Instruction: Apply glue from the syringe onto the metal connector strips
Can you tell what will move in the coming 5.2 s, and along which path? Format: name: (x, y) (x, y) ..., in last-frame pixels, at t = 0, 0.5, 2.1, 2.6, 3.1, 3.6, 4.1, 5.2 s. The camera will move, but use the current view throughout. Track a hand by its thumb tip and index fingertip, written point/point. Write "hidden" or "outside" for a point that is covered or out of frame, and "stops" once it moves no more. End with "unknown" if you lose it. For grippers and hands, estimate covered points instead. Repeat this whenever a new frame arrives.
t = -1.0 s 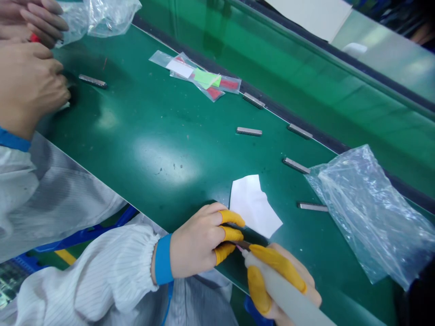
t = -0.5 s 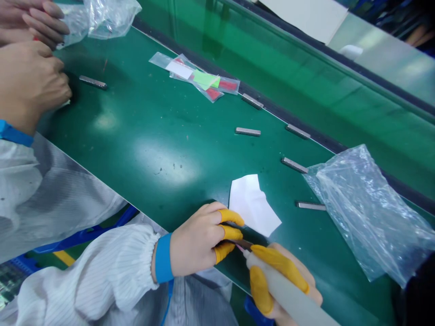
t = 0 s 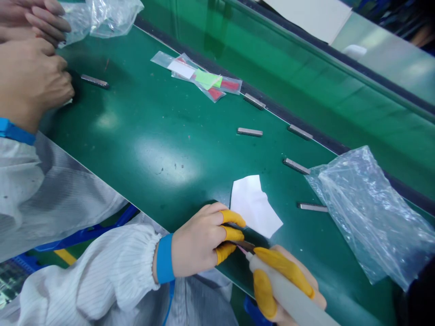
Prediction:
right hand: (258, 259)/(275, 295) (252, 258)/(263, 284) (255, 258)/(267, 287) (256, 261)/(255, 271) (252, 261)/(257, 270) (253, 261)/(255, 270) (256, 259)/(269, 290) (258, 262)/(259, 275)

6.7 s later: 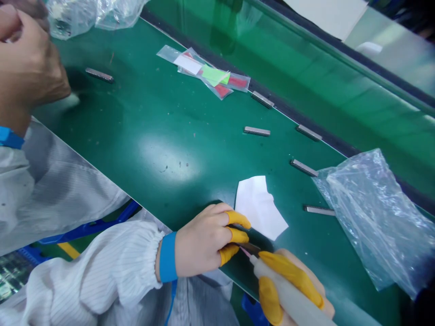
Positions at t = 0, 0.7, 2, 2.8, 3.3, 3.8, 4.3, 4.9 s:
right hand: (259, 265)/(267, 284) (258, 257)/(261, 271) (261, 264)/(271, 285) (262, 261)/(261, 272) (261, 261)/(274, 293) unknown

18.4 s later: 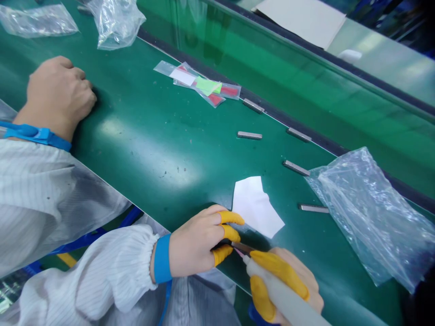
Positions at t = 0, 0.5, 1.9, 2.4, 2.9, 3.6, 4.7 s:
white glue syringe: (287, 300) (288, 297) (288, 303) (285, 302) (275, 296) (280, 298) (285, 297)
right hand: (260, 270)/(266, 294) (256, 264)/(259, 273) (253, 270)/(261, 281) (252, 261)/(254, 273) (247, 258)/(246, 262) (253, 263)/(253, 267) (254, 267)/(257, 271)

